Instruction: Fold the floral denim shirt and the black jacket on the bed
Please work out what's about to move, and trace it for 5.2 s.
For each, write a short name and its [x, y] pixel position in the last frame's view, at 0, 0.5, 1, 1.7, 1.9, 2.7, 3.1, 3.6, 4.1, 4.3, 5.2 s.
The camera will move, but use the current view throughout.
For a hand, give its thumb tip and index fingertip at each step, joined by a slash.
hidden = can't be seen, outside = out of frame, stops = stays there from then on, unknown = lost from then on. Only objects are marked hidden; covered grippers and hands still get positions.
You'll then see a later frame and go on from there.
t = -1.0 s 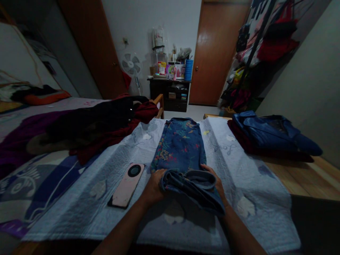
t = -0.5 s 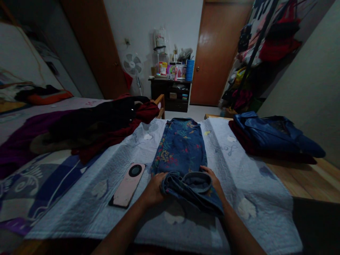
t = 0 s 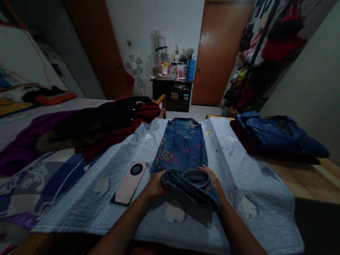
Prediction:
floral denim shirt: [183, 160] [183, 155] [182, 152] [183, 152] [183, 151] [187, 140] [185, 135] stops
left hand: [174, 187]/[175, 180] [176, 182]/[175, 179] [176, 180]/[176, 177] [177, 181]/[177, 178] [177, 181]/[177, 177] [177, 154]/[176, 148] [179, 124]/[177, 120] [181, 117]/[179, 114] [179, 119]/[177, 118] [175, 121]/[174, 120] [188, 128]/[185, 123]
right hand: [200, 179]/[197, 172] [199, 184]/[199, 169] [205, 181]/[198, 175] [205, 176]/[201, 170] [204, 175]/[200, 171] [208, 154]/[204, 156] [203, 125]/[202, 130] [199, 119]/[199, 122] [198, 125]/[198, 127] [197, 123]/[198, 126] [194, 122]/[194, 120]

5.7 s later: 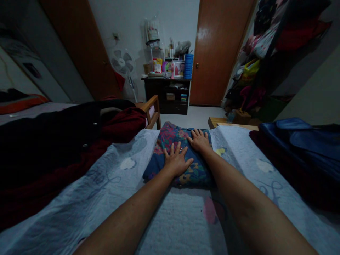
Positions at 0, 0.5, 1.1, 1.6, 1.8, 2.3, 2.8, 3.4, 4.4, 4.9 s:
floral denim shirt: [182, 155] [181, 156] [183, 155] [183, 156] [183, 156] [183, 155] [182, 156] [187, 183] outside outside
right hand: [187, 137]/[191, 131] [188, 136]/[191, 131] [189, 144]/[193, 137] [189, 145]/[193, 138] [193, 146]/[197, 137] [203, 147]/[206, 148] [204, 149]/[202, 144] [222, 170]/[216, 153] [222, 233]/[218, 204] [186, 204]/[187, 184]

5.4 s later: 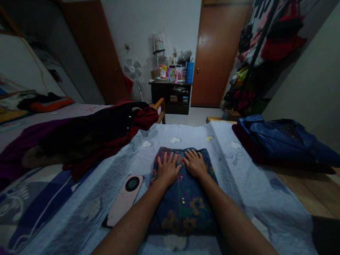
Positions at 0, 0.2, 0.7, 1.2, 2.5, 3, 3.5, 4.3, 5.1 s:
left hand: [181, 165]/[177, 155] [181, 167]/[177, 156] [168, 144]/[164, 147] [172, 150]/[170, 149] [180, 158]/[177, 150] [179, 160]/[180, 154] [176, 160]/[173, 151] [178, 163]/[177, 153] [176, 166]/[181, 158]
right hand: [184, 159]/[185, 153] [183, 160]/[184, 153] [178, 156]/[176, 151] [178, 156]/[178, 151] [190, 154]/[191, 148] [190, 159]/[191, 152] [192, 158]/[192, 159] [190, 167]/[188, 165] [194, 170]/[191, 160]

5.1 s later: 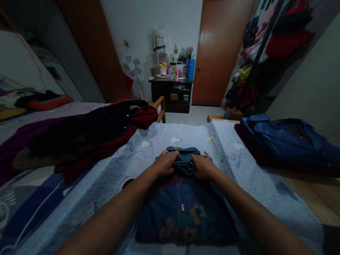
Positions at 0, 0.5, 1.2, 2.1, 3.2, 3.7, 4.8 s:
floral denim shirt: [184, 196] [185, 194] [184, 189] stops
left hand: [176, 168]/[181, 159] [177, 157]/[182, 149] [176, 152]/[181, 141] [187, 165]/[182, 153] unknown
right hand: [194, 172]/[192, 162] [198, 158]/[193, 156] [194, 152]/[193, 151] [189, 159]/[189, 152] [197, 151]/[197, 149] [188, 157]/[188, 151] [199, 154]/[204, 145]

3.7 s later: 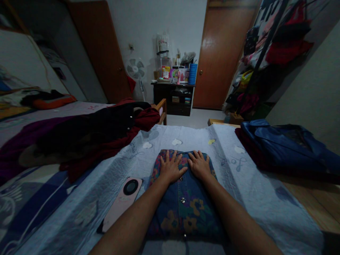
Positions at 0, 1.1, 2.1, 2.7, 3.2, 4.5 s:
right hand: [189, 160]/[188, 154] [200, 157]/[205, 148] [177, 166]/[180, 156] [182, 178]/[182, 165] unknown

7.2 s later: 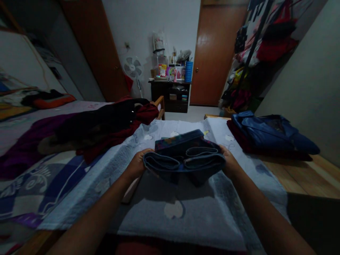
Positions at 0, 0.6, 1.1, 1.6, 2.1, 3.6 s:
floral denim shirt: [183, 156] [183, 168] [182, 170] [182, 170] [182, 174] [182, 173]
left hand: [155, 161]/[156, 160] [155, 184]/[152, 180] [153, 193]/[147, 186] [164, 193]/[161, 186] [176, 204]/[174, 198] [171, 194]/[171, 190]
right hand: [209, 154]/[210, 148] [210, 179]/[207, 174] [206, 189]/[198, 189] [187, 199]/[188, 183] [184, 204]/[186, 196] [182, 201]/[175, 195]

